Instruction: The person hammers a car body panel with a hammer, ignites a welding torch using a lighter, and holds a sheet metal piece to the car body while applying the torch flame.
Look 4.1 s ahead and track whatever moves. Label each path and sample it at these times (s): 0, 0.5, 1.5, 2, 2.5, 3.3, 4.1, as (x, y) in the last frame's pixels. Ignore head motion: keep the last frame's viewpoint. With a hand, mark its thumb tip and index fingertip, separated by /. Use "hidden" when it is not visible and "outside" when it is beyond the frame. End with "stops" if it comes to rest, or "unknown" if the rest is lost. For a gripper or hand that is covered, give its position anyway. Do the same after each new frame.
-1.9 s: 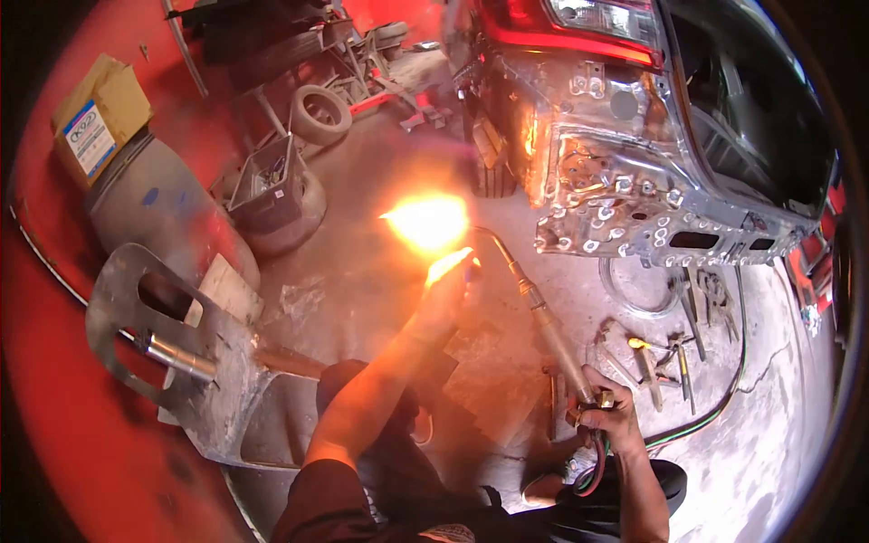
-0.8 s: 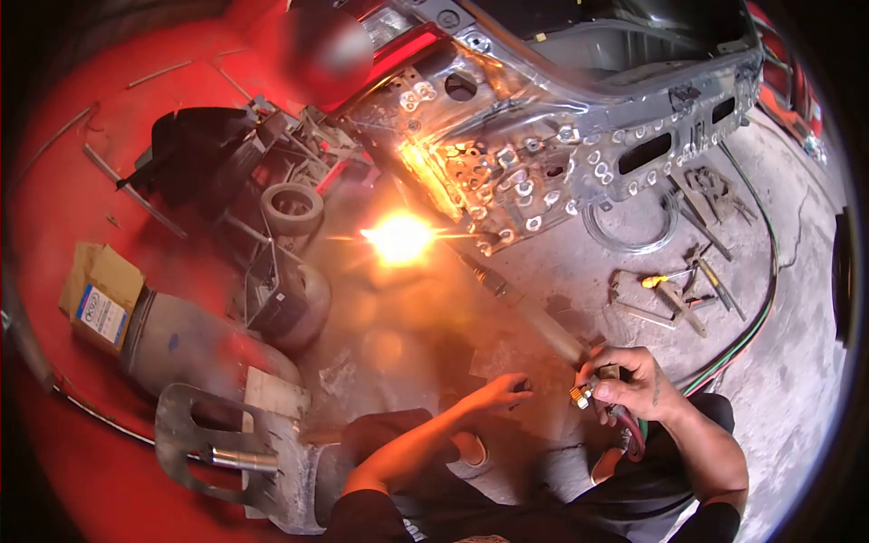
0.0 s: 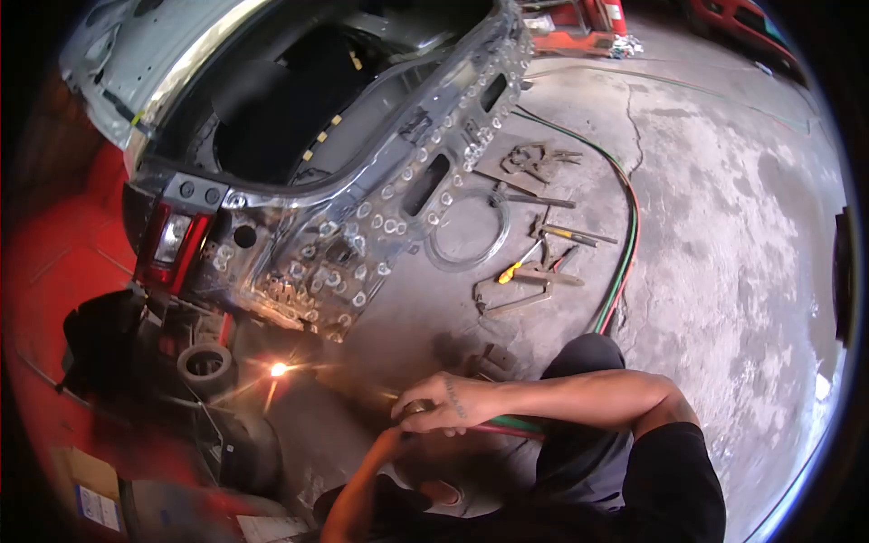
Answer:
gas welding torch: (373, 398) (379, 404) (367, 405) (363, 404) (372, 401) (422, 368) (389, 382)
left hand: (417, 439)/(415, 428) (379, 462)/(373, 461) (485, 452)/(483, 439) (488, 456)/(489, 437) (492, 454)/(493, 444) (505, 403)/(493, 393) (442, 449)/(432, 448)
right hand: (410, 427)/(399, 419) (420, 436)/(405, 430) (403, 428)/(392, 425) (409, 431)/(393, 424) (412, 421)/(403, 417) (442, 381)/(437, 374) (417, 409)/(412, 393)

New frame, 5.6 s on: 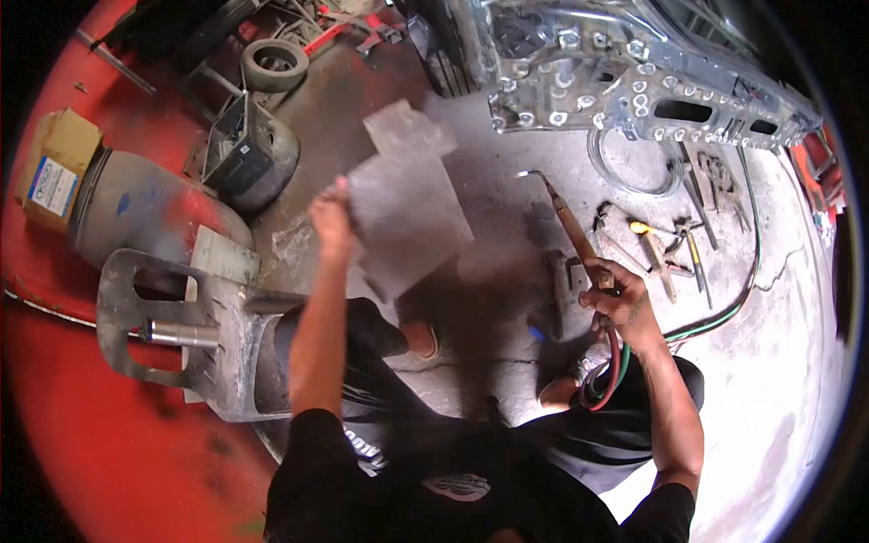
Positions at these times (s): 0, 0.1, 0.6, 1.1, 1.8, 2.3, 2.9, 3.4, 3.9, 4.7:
gas welding torch: (578, 240) (576, 238) (567, 246) (555, 244) (560, 237) (566, 241) (570, 246) (568, 242) stops
cut sheet metal piece: (407, 206) (375, 180) (393, 194) (427, 165) (430, 153) (433, 148) (423, 136) (426, 133) stops
left hand: (345, 179)/(344, 189) (297, 161)/(303, 164) (334, 168)/(331, 169) (367, 140)/(364, 142) (367, 130)/(362, 133) (374, 125)/(372, 129) (357, 121)/(356, 120) (365, 118)/(362, 114) stops
right hand: (589, 300)/(587, 267) (589, 300)/(587, 267) (582, 306)/(581, 272) (571, 303)/(571, 272) stops

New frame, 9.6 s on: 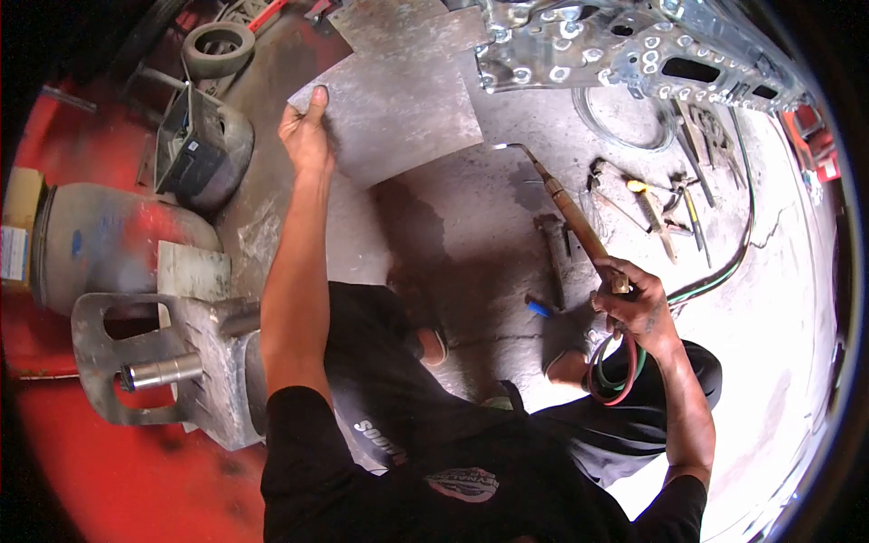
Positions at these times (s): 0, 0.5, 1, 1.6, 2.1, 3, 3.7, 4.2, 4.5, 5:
gas welding torch: (578, 223) (579, 221) (593, 212) (600, 204) (590, 177) (581, 166) stops
right hand: (599, 302)/(597, 267) (599, 301)/(598, 266) (614, 307)/(616, 266) (619, 307)/(624, 262) (609, 290)/(614, 239) (602, 276)/(606, 225) stops

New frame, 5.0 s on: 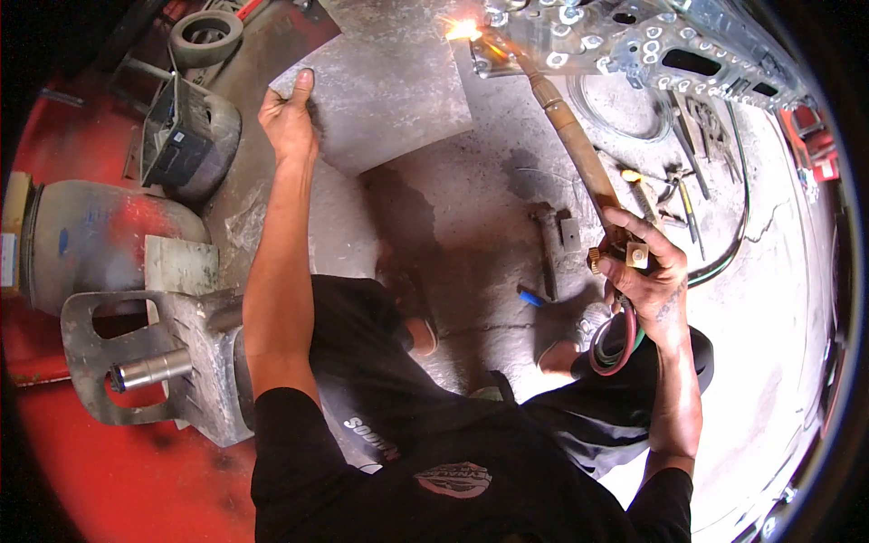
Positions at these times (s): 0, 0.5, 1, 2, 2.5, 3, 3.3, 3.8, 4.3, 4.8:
right hand: (601, 269)/(605, 217) (605, 272)/(611, 217) (603, 268)/(609, 218) (614, 256)/(610, 216) stops

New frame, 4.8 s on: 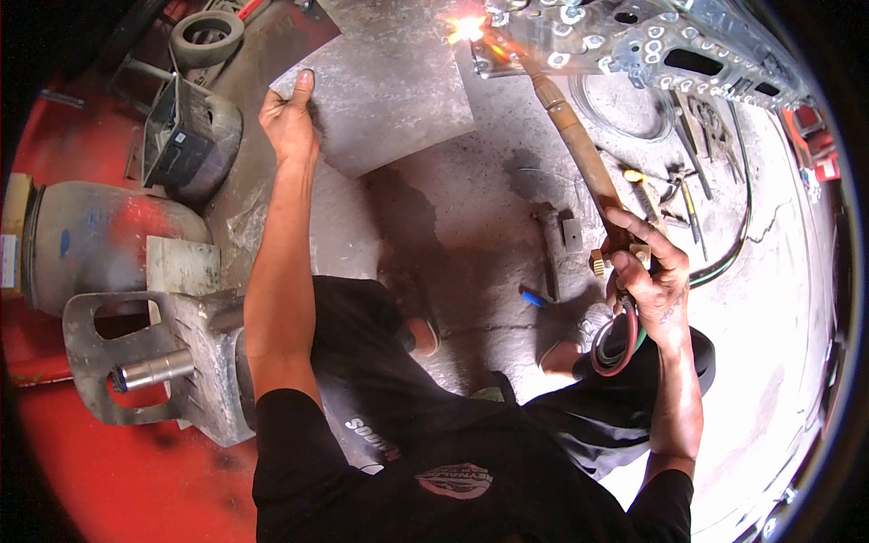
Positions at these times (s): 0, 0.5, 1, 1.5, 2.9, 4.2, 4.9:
gas welding torch: (584, 153) (584, 153) (582, 153) (584, 155) (599, 173) (597, 182) (602, 182)
right hand: (613, 259)/(610, 216) (613, 259)/(610, 216) (613, 258)/(609, 218) (616, 263)/(612, 220) (622, 281)/(621, 239) (623, 290)/(622, 246) (627, 291)/(626, 249)

